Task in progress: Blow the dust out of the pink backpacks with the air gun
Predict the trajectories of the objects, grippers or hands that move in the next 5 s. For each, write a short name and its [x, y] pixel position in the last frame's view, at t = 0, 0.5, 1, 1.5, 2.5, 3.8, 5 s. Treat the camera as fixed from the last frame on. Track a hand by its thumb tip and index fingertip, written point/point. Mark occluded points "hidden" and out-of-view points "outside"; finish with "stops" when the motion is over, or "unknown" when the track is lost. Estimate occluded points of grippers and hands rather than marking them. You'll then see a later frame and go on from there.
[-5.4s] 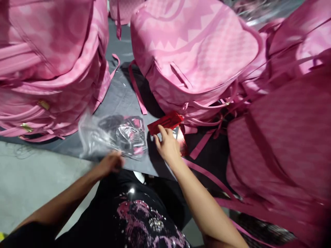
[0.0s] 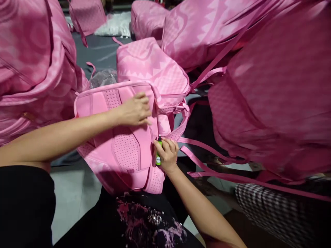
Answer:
pink patterned backpack: [120, 134] [119, 123] [116, 124] [116, 124] [121, 134] [138, 162] [135, 155]
green marker pen: [159, 152] [179, 136] [172, 138] [172, 133] [164, 142] [149, 142] [145, 139]
left hand: [150, 123]/[141, 116] [156, 135]/[152, 132] [155, 133]/[152, 134] [153, 133]/[149, 136] [139, 126]/[137, 117] [134, 134]/[144, 106] [135, 126]/[142, 105]
right hand: [157, 146]/[152, 142] [175, 131]/[165, 127] [160, 131]/[160, 134] [159, 126]/[160, 131] [155, 135]/[156, 123] [141, 144]/[141, 141] [138, 139]/[135, 136]

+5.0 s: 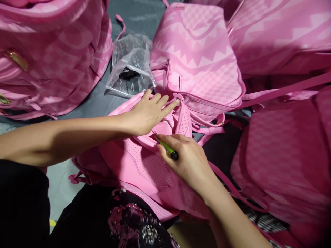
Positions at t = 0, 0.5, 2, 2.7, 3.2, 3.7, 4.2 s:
pink patterned backpack: [145, 158] [144, 159] [152, 170] [149, 166] [143, 165] [130, 165] [122, 182]
green marker pen: [167, 147] [161, 146] [137, 149] [125, 140] [125, 138] [126, 143] [113, 156]
left hand: [156, 124]/[178, 100] [157, 122]/[177, 100] [121, 123]/[145, 95] [114, 119]/[127, 86] [114, 118]/[126, 89] [111, 121]/[125, 93] [97, 130]/[109, 102]
right hand: [158, 143]/[154, 138] [154, 143]/[151, 139] [132, 148]/[130, 139] [121, 140]/[118, 129] [119, 139]/[117, 129] [117, 141]/[115, 130] [104, 153]/[100, 145]

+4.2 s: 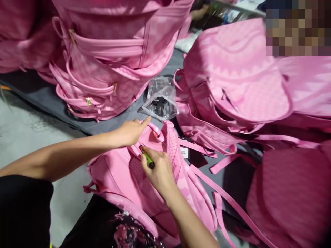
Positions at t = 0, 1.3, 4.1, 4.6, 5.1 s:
pink patterned backpack: [150, 183] [145, 176] hidden hidden hidden
pink patterned backpack: [235, 79] [235, 79] [235, 79] [235, 79] [258, 59]
green marker pen: [147, 158] [196, 117] hidden hidden [268, 14]
right hand: [141, 153]/[137, 147] [189, 116]/[184, 112] unknown

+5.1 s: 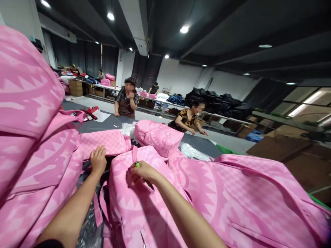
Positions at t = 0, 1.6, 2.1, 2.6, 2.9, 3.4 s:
pink patterned backpack: [147, 203] outside hidden outside outside outside

